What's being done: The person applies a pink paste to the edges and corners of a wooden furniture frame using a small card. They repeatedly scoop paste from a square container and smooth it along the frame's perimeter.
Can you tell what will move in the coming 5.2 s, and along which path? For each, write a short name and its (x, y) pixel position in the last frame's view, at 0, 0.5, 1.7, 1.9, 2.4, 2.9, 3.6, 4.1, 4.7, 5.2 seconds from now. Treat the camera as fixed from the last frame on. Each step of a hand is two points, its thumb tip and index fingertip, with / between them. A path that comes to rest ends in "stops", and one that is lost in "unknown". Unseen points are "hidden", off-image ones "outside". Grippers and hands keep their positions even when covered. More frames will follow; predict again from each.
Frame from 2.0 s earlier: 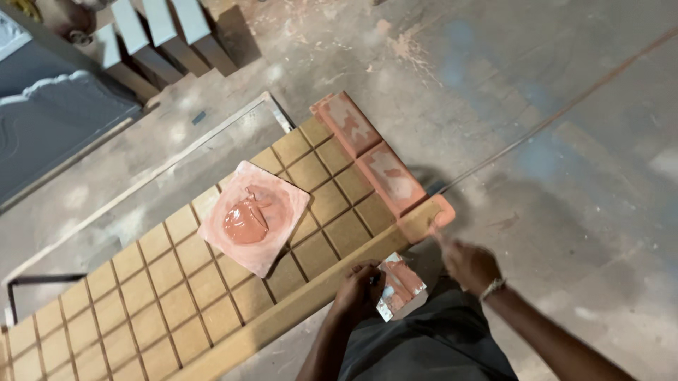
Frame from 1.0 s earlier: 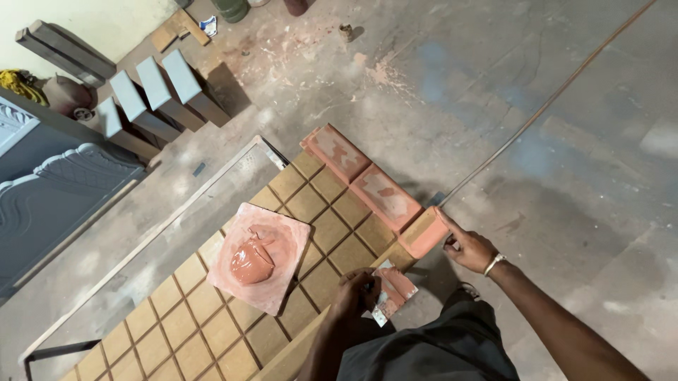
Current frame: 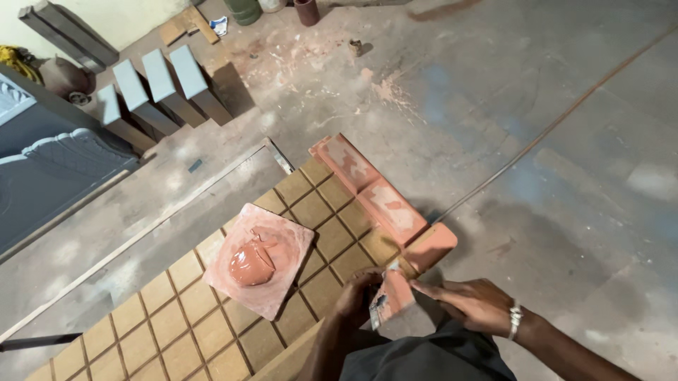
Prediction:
small paste-smeared metal card: (392, 296) (399, 290) (371, 305) (373, 313) (402, 326) (396, 316) (398, 344) (400, 330) (434, 329) (400, 335)
left hand: (381, 280)/(392, 279) (380, 275)/(380, 284) (352, 298)/(353, 301) (354, 301)/(358, 302) (383, 302)/(399, 296) (378, 303)/(384, 293) (380, 324)/(390, 320) (380, 316)/(391, 305) (411, 308)/(424, 301) (381, 325)/(388, 316)
right hand: (437, 303)/(419, 283) (447, 308)/(420, 283) (435, 276)/(415, 238) (440, 270)/(421, 225) (452, 319)/(423, 301) (465, 278)/(451, 245) (419, 320)/(396, 278) (436, 281)/(410, 251) (453, 318)/(417, 276) (442, 268)/(436, 229)

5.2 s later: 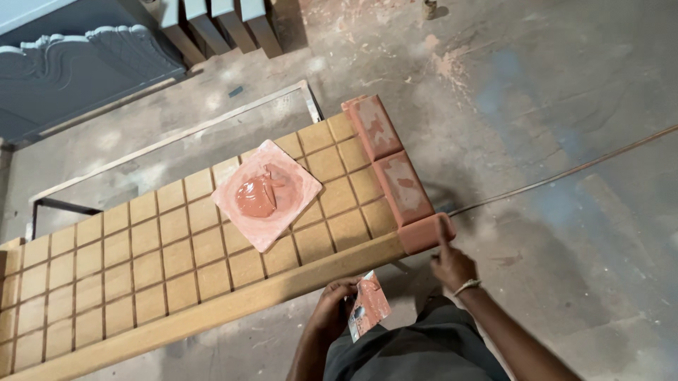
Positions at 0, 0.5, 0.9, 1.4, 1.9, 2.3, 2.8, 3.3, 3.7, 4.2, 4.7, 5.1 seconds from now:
small paste-smeared metal card: (368, 306) (365, 303) (362, 306) (367, 295) (370, 310) (398, 313) (418, 335) (402, 334) (378, 335) (312, 281) (264, 214) (267, 184)
left hand: (353, 291)/(363, 285) (351, 287)/(363, 281) (346, 291)/(358, 285) (351, 282)/(362, 280) (356, 295)/(366, 290) (382, 292)/(397, 284) (394, 309)/(399, 298) (377, 323)/(382, 309) (352, 315)/(359, 301) (287, 269)/(297, 259) (248, 219)/(252, 214) (283, 235)/(288, 229)
right hand: (432, 260)/(438, 221) (432, 258)/(430, 215) (446, 259)/(452, 216) (396, 305)/(375, 265) (469, 261)/(473, 226) (438, 336)/(411, 286) (433, 350)/(402, 312) outside/(434, 354) (448, 319)/(416, 313) (346, 286)/(312, 236) (276, 229)/(272, 204) (278, 192)/(264, 179)

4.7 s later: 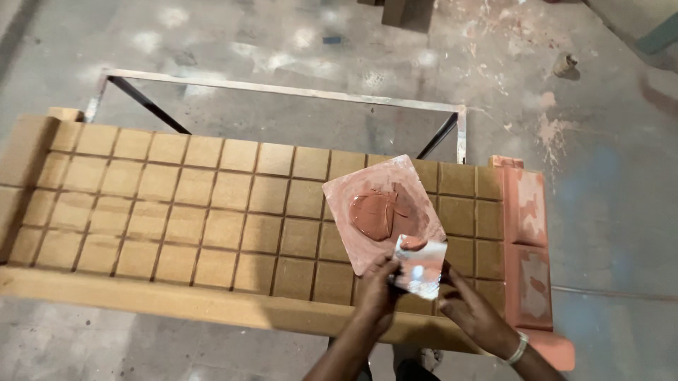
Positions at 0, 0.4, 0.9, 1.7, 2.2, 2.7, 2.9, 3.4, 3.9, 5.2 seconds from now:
small paste-smeared metal card: (418, 267) (406, 214) (379, 238) (375, 245) (403, 232) (466, 330) outside outside (536, 377) (524, 378)
left hand: (397, 261)/(402, 256) (391, 268)/(394, 261) (359, 258)/(367, 275) (355, 269)/(358, 275) (356, 276)/(358, 281) (395, 299)/(397, 306) (458, 341)/(452, 357) (525, 368)/(533, 344) (527, 369)/(533, 341) (524, 380)/(534, 350)
right hand: (441, 303)/(441, 268) (414, 229)/(406, 207) (393, 248)/(381, 231) (385, 258)/(375, 240) (405, 245)/(404, 231) (470, 334)/(467, 321) outside (528, 379)/outside (527, 380)/(547, 378) (517, 375)/(535, 378)

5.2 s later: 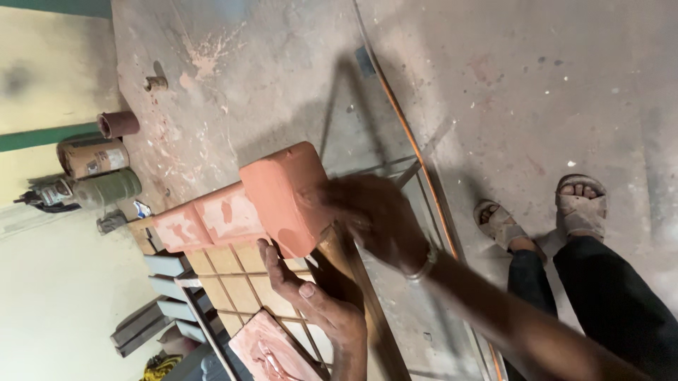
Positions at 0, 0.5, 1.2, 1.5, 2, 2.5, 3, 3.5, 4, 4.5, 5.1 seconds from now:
small paste-smeared metal card: (337, 212) (350, 229) (358, 193) (327, 223) (347, 243) (353, 221) (346, 232) (356, 240) (361, 265) (368, 254) (395, 338)
left hand: (304, 284)/(268, 251) (308, 282)/(271, 250) (307, 281)/(272, 248) (299, 286)/(271, 247) (303, 285)/(272, 249) (299, 291)/(269, 254) (302, 294)/(271, 252) (296, 306)/(267, 260) (343, 350)/(306, 303) (339, 364)/(305, 313) outside/(362, 368)
right hand: (341, 221)/(321, 205) (371, 243)/(350, 209) (371, 203)/(337, 181) (340, 233)/(314, 212) (357, 260)/(344, 222) (360, 232)/(336, 219) (361, 261)/(344, 220) (368, 240)/(346, 231) (385, 287)/(365, 259) (374, 255)/(356, 253) (403, 352)/(390, 324)

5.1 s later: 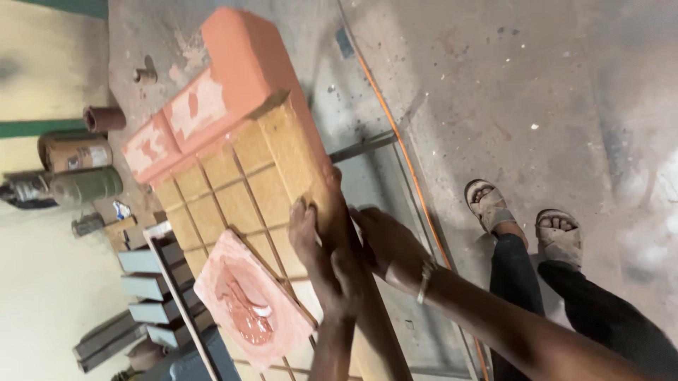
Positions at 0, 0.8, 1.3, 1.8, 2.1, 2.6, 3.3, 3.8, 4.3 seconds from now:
small paste-smeared metal card: (355, 225) (379, 238) (351, 180) (399, 292) (385, 295) (409, 341) (405, 294) outside (432, 337)
left hand: (337, 254)/(312, 213) (295, 224)/(287, 177) (306, 223)/(295, 176) (313, 275)/(313, 216) (356, 357)/(335, 291) (349, 351)/(330, 292) outside/(353, 339) outside/(357, 351) outside
right hand: (362, 240)/(350, 212) (382, 242)/(366, 226) (362, 190)/(343, 167) (408, 300)/(391, 285) (393, 308)/(377, 276) (414, 348)/(395, 339) (413, 312)/(394, 289) outside (444, 348)/(425, 327)

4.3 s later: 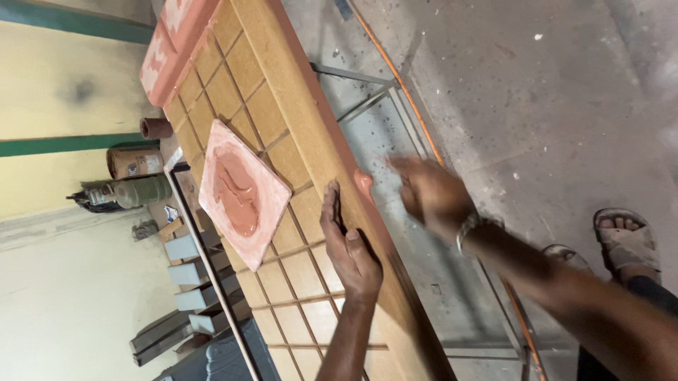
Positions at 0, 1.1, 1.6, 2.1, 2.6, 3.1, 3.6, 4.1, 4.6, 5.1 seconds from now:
small paste-smeared metal card: (400, 173) (402, 269) (391, 222) (448, 292) (402, 259) (402, 235) (462, 325) (403, 216) outside (259, 233)
left hand: (350, 226)/(328, 189) (380, 311)/(354, 260) (381, 304)/(352, 258) (377, 308)/(352, 260) (377, 308)/(348, 264) (378, 305)/(347, 263) (376, 304)/(350, 262) (375, 305)/(350, 262) (372, 304)/(349, 261) (381, 297)/(338, 262)
right hand: (413, 183)/(392, 163) (430, 308)/(406, 274) (409, 232)/(377, 212) (455, 301)/(434, 283) (433, 274)/(396, 249) (413, 241)/(385, 229) (467, 336)/(444, 323) (414, 228)/(390, 205) outside (265, 240)/(253, 232)

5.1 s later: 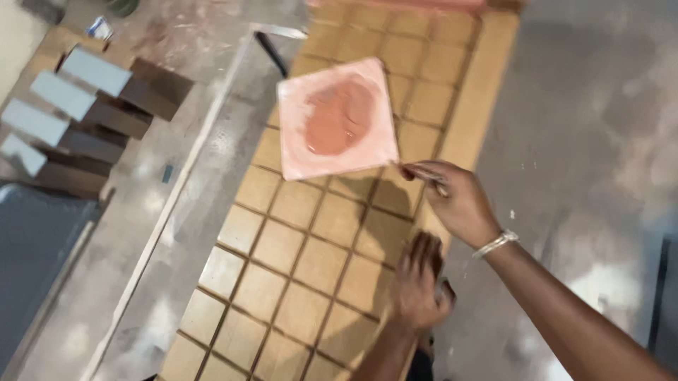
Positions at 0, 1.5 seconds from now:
small paste-smeared metal card: (422, 176) (338, 129)
left hand: (443, 282)/(435, 239) (453, 284)/(446, 250)
right hand: (423, 184)/(413, 170) (353, 131)/(339, 124)

